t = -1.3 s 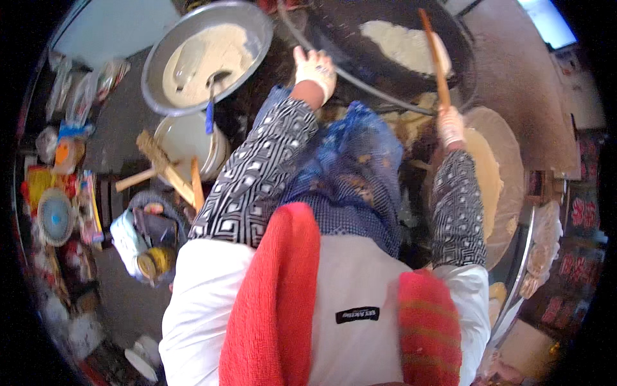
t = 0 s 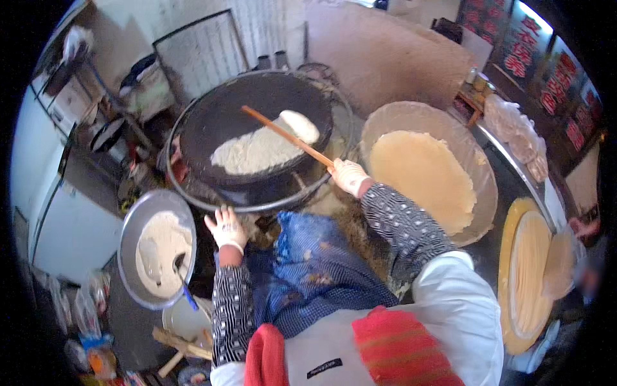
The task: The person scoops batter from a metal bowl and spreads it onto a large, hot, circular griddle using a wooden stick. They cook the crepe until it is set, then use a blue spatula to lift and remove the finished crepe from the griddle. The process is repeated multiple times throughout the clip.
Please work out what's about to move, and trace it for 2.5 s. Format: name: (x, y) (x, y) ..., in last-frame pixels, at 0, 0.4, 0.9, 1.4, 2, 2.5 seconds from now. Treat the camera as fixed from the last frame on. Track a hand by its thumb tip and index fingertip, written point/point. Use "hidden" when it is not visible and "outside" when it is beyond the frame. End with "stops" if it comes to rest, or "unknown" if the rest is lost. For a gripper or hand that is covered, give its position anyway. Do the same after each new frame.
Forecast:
long wooden spreading stick: (289, 137) (292, 147) (306, 132) (313, 133) (298, 135) (283, 139)
large round black griddle with metal ring: (257, 133) (252, 142) (257, 164) (264, 165) (247, 149) (251, 140)
left hand: (244, 224)/(228, 208) (280, 220)/(262, 203) (273, 214)/(265, 201) (249, 214)/(242, 202) (282, 214)/(268, 196) (263, 222)/(248, 205)
right hand: (330, 170)/(338, 172) (340, 169)/(347, 171) (344, 159)/(352, 160) (345, 159)/(354, 159) (338, 162)/(346, 162) (331, 171)/(339, 170)

